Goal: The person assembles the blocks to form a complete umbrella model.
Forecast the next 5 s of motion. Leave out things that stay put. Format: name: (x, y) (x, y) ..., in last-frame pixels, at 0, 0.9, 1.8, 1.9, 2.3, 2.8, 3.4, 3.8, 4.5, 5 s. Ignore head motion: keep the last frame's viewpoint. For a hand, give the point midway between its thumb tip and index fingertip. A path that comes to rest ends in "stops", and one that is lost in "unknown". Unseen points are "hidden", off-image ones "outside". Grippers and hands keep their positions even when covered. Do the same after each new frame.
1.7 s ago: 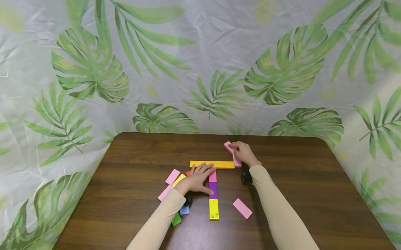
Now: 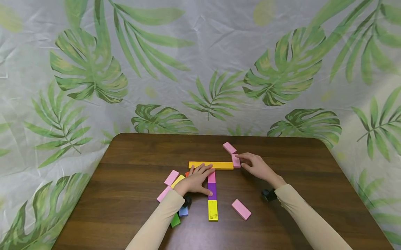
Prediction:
light pink rectangular block: (241, 210) (241, 210) (240, 208) (240, 208) (238, 202) (239, 195) (239, 192) (238, 184) (235, 168) (229, 158)
right hand: (241, 160) (239, 182) (234, 207) (234, 206) (234, 201) (237, 194) (239, 191) (239, 182) (236, 168) (231, 158)

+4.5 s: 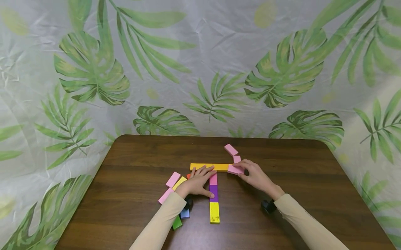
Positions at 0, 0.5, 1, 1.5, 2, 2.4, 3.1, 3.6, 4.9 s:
light pink rectangular block: (236, 169) (230, 160) (225, 155) (221, 152) (218, 152) (218, 153) (217, 153) (217, 151) (217, 144)
right hand: (237, 169) (232, 160) (227, 154) (223, 152) (221, 152) (221, 153) (224, 155) (224, 155) (226, 148)

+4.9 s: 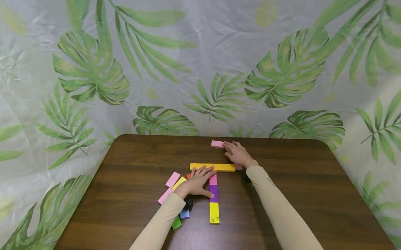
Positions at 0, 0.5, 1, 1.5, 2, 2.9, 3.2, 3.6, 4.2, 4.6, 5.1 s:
red-orange rectangular block: (189, 176) (189, 176) (189, 176) (189, 176) (189, 176) (189, 176) (189, 176) (189, 176) (195, 176) (196, 175) (197, 165)
right hand: (226, 148) (228, 149) (230, 149) (235, 152) (235, 158) (221, 172) (216, 175) unknown

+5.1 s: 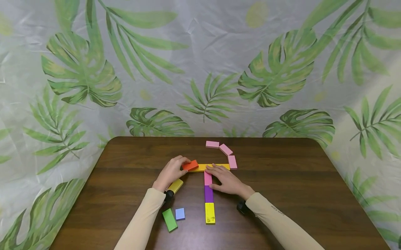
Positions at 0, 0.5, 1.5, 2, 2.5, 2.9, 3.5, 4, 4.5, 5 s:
red-orange rectangular block: (190, 165) (192, 158) (193, 154) (193, 154) (195, 151) (197, 147) (199, 145) stops
left hand: (192, 166) (194, 158) (195, 154) (196, 159) (198, 156) (200, 153) (203, 151) unknown

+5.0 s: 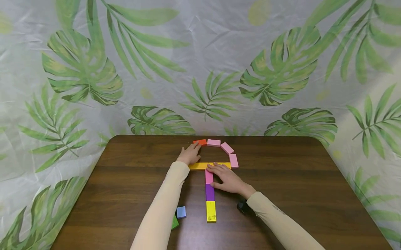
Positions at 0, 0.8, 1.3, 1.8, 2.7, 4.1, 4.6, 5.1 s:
light pink rectangular block: hidden hidden (170, 180) (170, 180) (170, 177) (178, 162) (186, 156) (189, 154)
left hand: (204, 150) (200, 151) (190, 159) (181, 173) (174, 175) (183, 161) (190, 155) (193, 153)

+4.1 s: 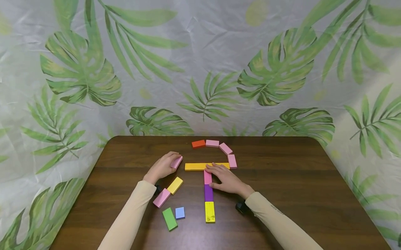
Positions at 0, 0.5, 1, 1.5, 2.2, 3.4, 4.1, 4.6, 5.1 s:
light pink rectangular block: (177, 162) (184, 157) (187, 154) stops
left hand: (182, 162) (189, 156) (192, 153) (192, 152) (192, 151) (190, 151) (182, 168) (180, 187) (180, 186)

